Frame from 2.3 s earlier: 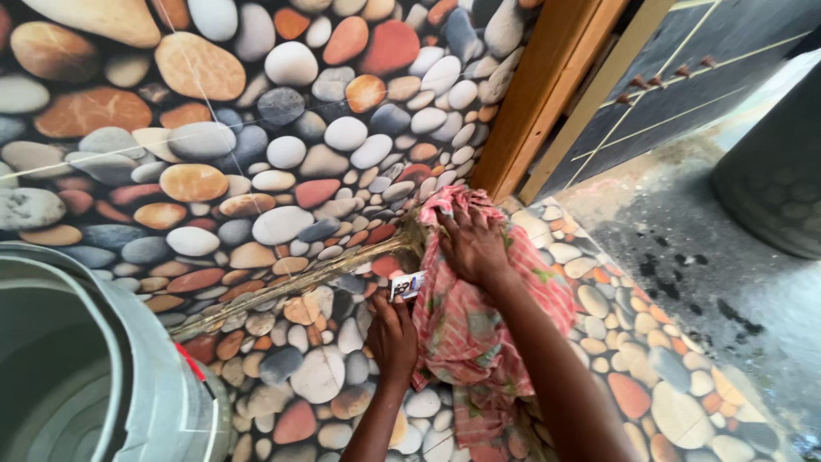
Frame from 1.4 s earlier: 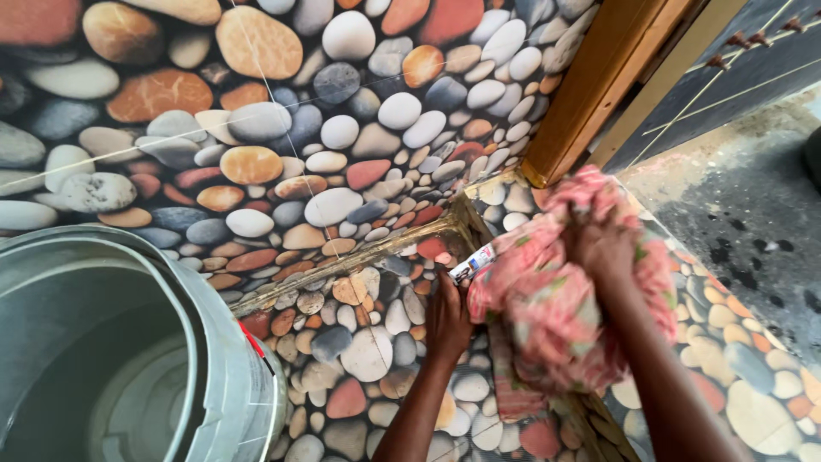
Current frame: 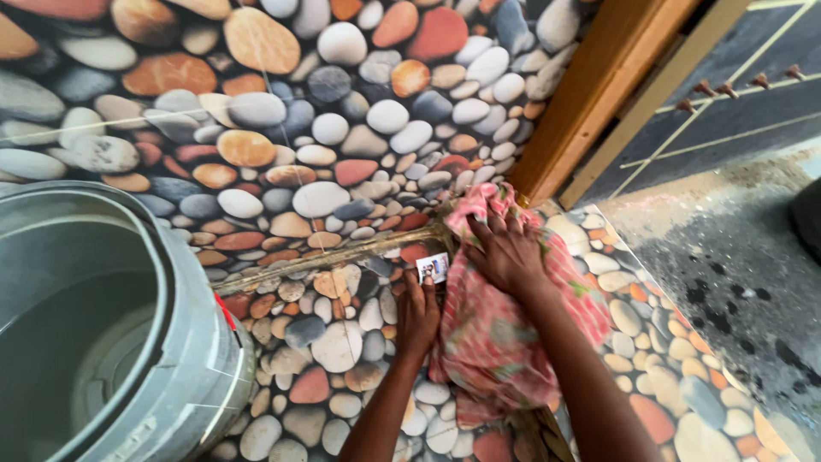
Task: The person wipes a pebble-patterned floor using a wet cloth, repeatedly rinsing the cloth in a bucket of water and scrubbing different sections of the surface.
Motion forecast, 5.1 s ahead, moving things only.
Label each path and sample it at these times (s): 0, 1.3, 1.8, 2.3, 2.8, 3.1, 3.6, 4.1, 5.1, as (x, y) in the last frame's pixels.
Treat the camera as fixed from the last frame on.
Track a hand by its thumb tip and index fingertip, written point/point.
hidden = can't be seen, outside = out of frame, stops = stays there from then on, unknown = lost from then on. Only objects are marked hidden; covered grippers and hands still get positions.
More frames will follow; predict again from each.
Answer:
pink striped floral cloth: (511, 312) (533, 437) (440, 439) outside outside outside outside outside outside
small white printed packet: (432, 268) (570, 321) stops
left hand: (430, 279)/(416, 269) outside outside outside outside outside outside outside outside
right hand: (468, 249)/(476, 220) (473, 415)/(492, 377) (390, 412)/(411, 393) outside/(200, 461) outside outside outside outside outside

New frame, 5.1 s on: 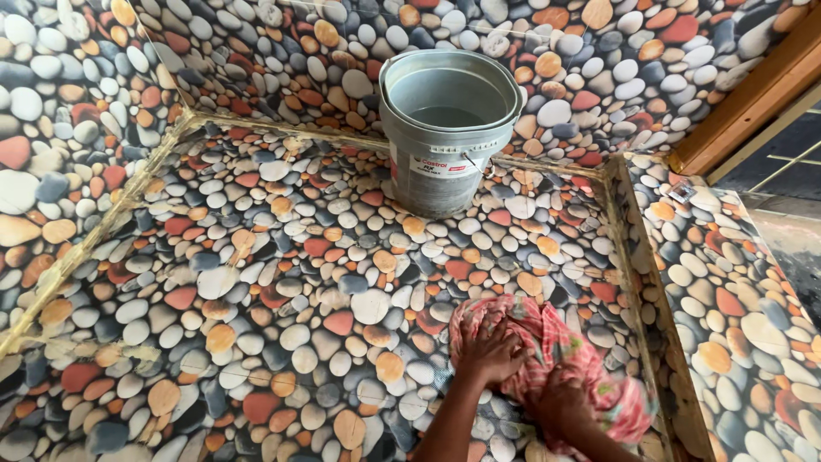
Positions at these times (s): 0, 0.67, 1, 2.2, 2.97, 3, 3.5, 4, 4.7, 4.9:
pink striped floral cloth: (545, 359) (435, 345) (404, 337) (370, 302) (351, 287) (348, 286) (283, 264) (217, 248) (189, 243) (187, 248)
left hand: (528, 353)/(514, 341) (448, 326)/(418, 294) (422, 300)/(402, 280) (368, 259)/(349, 238) (370, 262)/(372, 237) (368, 262)/(370, 238) (298, 235)/(297, 215) (222, 221)/(216, 204) (179, 231)/(165, 212) (166, 245)/(153, 224)
right hand: (528, 402)/(540, 394) (388, 415)/(383, 398) (370, 405)/(368, 391) (439, 341)/(465, 330) (300, 340)/(345, 310) (296, 340)/(341, 309) (237, 321)/(278, 285) (174, 309)/(211, 268) (165, 290)/(190, 255) (166, 294)/(187, 262)

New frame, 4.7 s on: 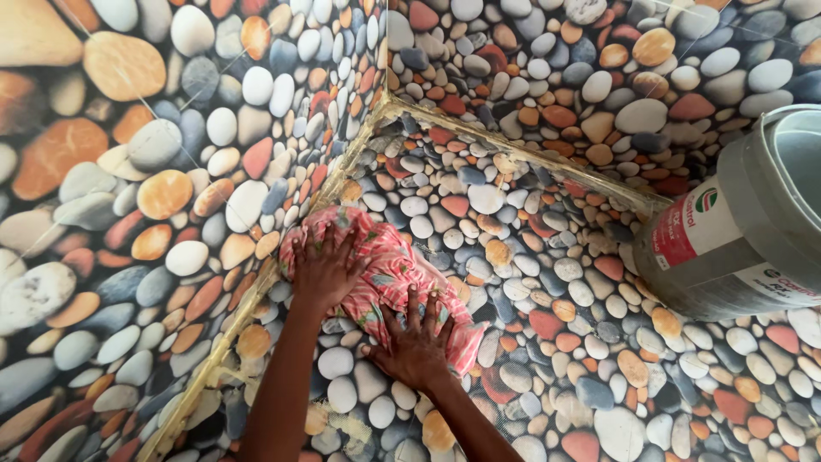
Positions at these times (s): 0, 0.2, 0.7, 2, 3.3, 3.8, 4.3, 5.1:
pink striped floral cloth: (382, 282) (379, 288) (368, 297) (451, 370) (496, 329) (575, 393) (578, 405) outside
left hand: (368, 260)/(352, 228) (351, 274)/(337, 240) (330, 303)/(312, 265) (463, 435)/(421, 373) (514, 381)/(481, 319) outside/(560, 385) outside/(573, 396) outside
right hand: (362, 350)/(384, 301) (362, 355)/(380, 310) (357, 365)/(374, 322) (473, 366)/(487, 350) (508, 336)/(530, 303) (583, 396)/(605, 366) (585, 404)/(606, 373) outside/(743, 446)

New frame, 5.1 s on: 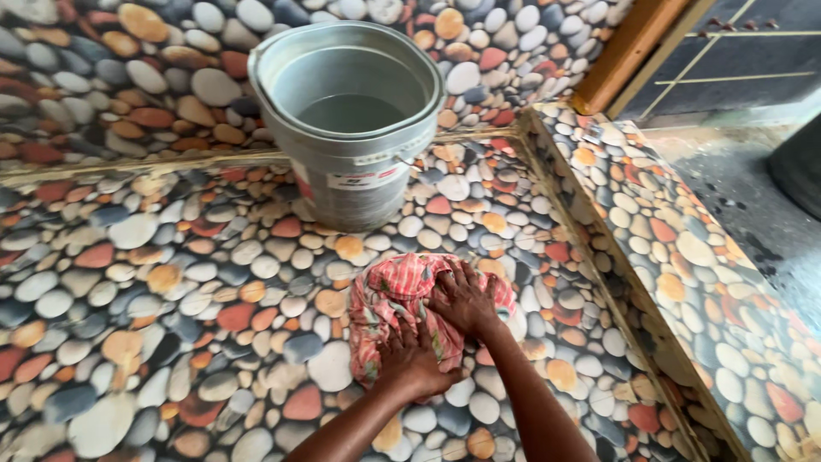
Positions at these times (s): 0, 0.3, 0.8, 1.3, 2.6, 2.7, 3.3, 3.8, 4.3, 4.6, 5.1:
pink striped floral cloth: (417, 312) (470, 296) (509, 272) (525, 278) (482, 351) (472, 354) (373, 374) (217, 426) (219, 438) (239, 420) (159, 353)
left hand: (466, 377)/(419, 315) (505, 378)/(478, 313) (540, 343)/(517, 287) (543, 342)/(528, 295) (454, 335)/(442, 304) (444, 333)/(430, 302) (339, 338)/(337, 303) (176, 378)/(173, 383) (178, 370)/(189, 336) (211, 356)/(214, 338) (33, 287)/(28, 297)
right hand: (427, 305)/(441, 273) (472, 281)/(485, 254) (513, 260)/(529, 239) (547, 274)/(561, 257) (483, 409)/(513, 372) (463, 414)/(498, 379) outside/(389, 406) outside/(242, 449) (292, 419)/(293, 415) (308, 382)/(308, 357) (338, 296)/(324, 264)

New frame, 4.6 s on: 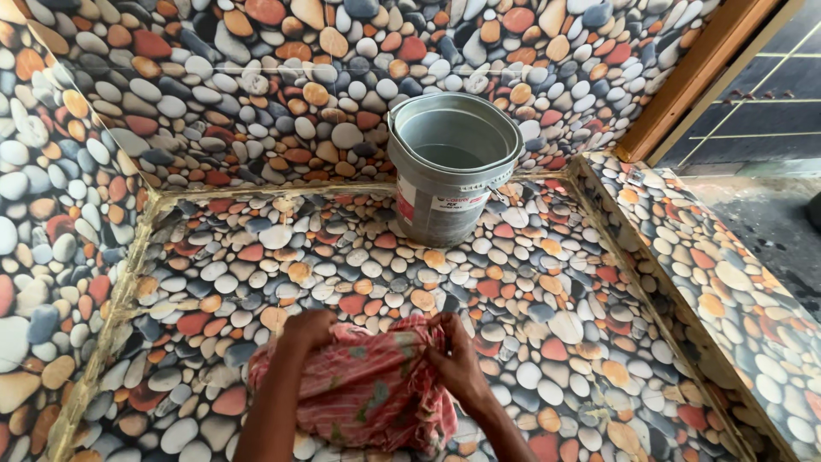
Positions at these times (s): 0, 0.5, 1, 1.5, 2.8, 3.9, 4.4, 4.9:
pink striped floral cloth: (363, 382) (383, 294) (418, 295) (380, 293) (350, 299) (261, 353) (323, 357) (409, 337)
left hand: (330, 337)/(331, 324) (296, 252)/(285, 260) (226, 190)/(225, 214) (313, 166)/(313, 160) (342, 301)/(337, 272) (227, 381)/(204, 357) (319, 399)/(291, 373) (420, 380)/(401, 341)
right hand: (431, 349)/(431, 330) (512, 258)/(502, 240) (580, 208)/(589, 178) (465, 188)/(461, 179) (331, 338)/(347, 298) (288, 384)/(275, 350) (364, 365)/(347, 337) (451, 344)/(439, 317)

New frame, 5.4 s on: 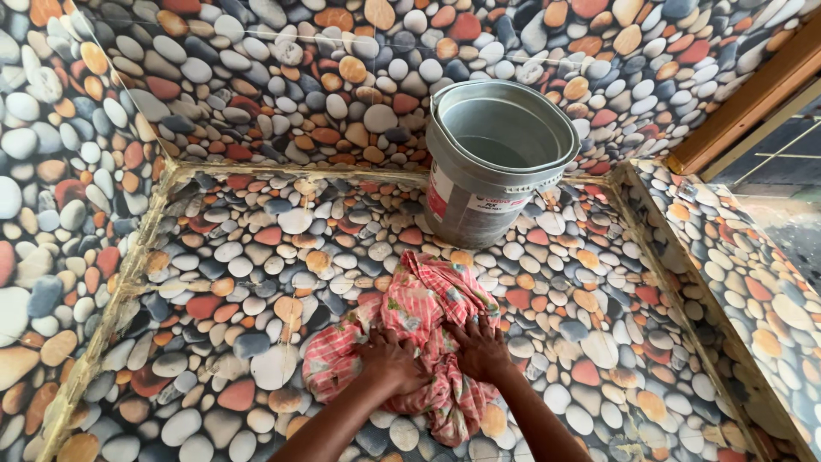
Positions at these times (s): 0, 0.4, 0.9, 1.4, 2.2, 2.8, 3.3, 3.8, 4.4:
pink striped floral cloth: (413, 341) (412, 336) (404, 328) (404, 335) (317, 397) (322, 363) (351, 375) (351, 360) (353, 354)
left hand: (436, 382)/(408, 338) (426, 384)/(405, 332) (407, 369)/(397, 319) (380, 359)/(379, 330) (259, 336)/(239, 324) (184, 258)/(159, 263) (342, 397)/(342, 353) (351, 362)/(328, 342) (362, 366)/(336, 340)
right hand: (456, 354)/(446, 321) (454, 344)/(446, 308) (440, 325)/(439, 291) (430, 358)/(418, 315) (347, 433)/(323, 399) (409, 281)/(400, 251) (384, 434)/(355, 360) (380, 418)/(352, 355) (380, 398)/(353, 342)

